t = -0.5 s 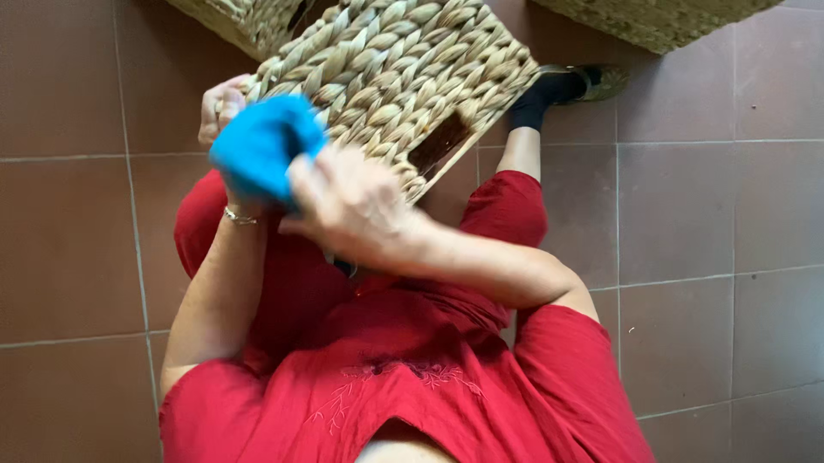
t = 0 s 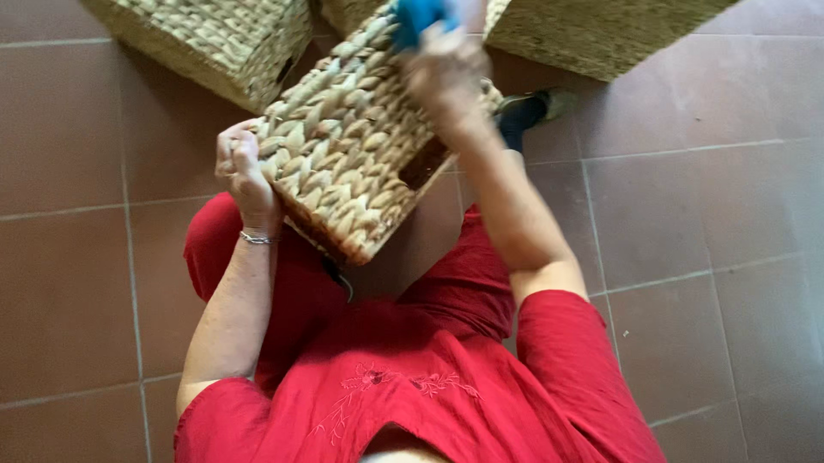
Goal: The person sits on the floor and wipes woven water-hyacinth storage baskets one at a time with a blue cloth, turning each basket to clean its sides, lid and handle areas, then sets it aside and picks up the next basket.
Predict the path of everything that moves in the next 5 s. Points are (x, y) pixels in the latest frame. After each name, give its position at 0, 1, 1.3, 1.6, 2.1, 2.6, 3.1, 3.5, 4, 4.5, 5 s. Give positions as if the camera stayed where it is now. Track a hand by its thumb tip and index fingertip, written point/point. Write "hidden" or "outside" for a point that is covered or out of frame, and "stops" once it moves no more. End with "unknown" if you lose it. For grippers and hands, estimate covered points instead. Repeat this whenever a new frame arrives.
woven water-hyacinth basket: (360, 141) (375, 126) (361, 132) (358, 124) (390, 93) (426, 55) (395, 53) (401, 70) (397, 55) (399, 55) (409, 85)
blue cloth: (422, 19) (272, 131) (455, 16) (469, 40) outside (357, 21) (313, 35) outside (342, 36) (335, 50) outside
left hand: (240, 134)/(254, 126) (239, 121)/(253, 115) (229, 118)/(247, 112) (226, 89)/(240, 78) (257, 87)/(272, 75) (290, 62)/(303, 53) (266, 32)/(291, 28) (304, 55)/(317, 46) (287, 40)/(308, 37) (289, 46)/(306, 37) (318, 67)/(331, 55)
right hand: (402, 52)/(427, 24) (304, 174)/(318, 147) (440, 49)/(469, 41) (461, 44)/(471, 37) (472, 18)/outside (390, 70)/(401, 26) (344, 79)/(357, 54) outside (367, 76)/(382, 53) (358, 86)/(370, 65) outside

